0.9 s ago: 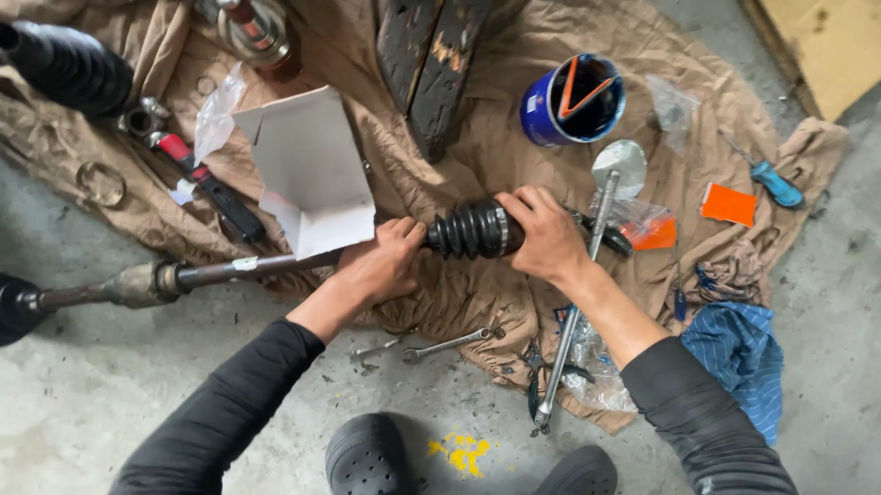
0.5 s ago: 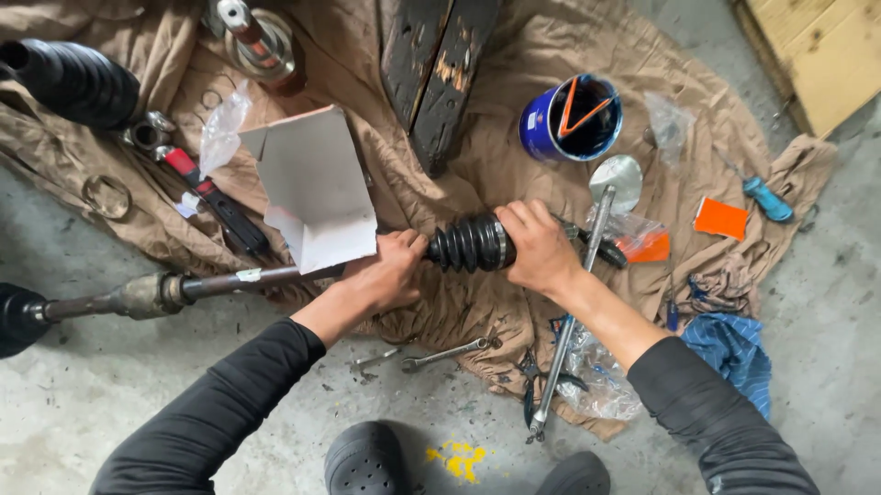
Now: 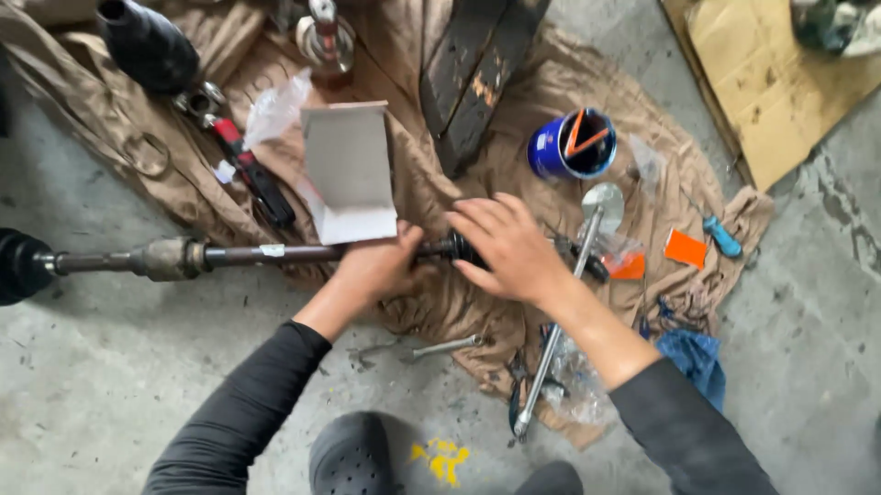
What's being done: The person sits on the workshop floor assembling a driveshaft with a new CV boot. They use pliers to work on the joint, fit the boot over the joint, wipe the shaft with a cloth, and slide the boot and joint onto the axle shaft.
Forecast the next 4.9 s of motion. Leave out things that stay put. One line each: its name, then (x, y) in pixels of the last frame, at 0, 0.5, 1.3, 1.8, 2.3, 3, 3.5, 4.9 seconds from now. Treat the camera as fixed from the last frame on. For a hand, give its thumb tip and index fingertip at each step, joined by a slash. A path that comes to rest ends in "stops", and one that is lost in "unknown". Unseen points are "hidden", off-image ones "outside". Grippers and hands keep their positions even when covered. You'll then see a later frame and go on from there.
left hand: (433, 270)/(411, 241) (400, 232)/(394, 241) (385, 238)/(380, 244) (392, 247)/(385, 244) (385, 242)/(379, 246) (389, 242)/(383, 247) (392, 239)/(388, 242) (391, 242)/(386, 234)
right hand: (459, 264)/(456, 207) (440, 254)/(441, 234) (438, 262)/(443, 238) (434, 263)/(437, 245) (438, 260)/(441, 245) (437, 253)/(442, 239) (440, 259)/(442, 237) (440, 236)/(447, 232)

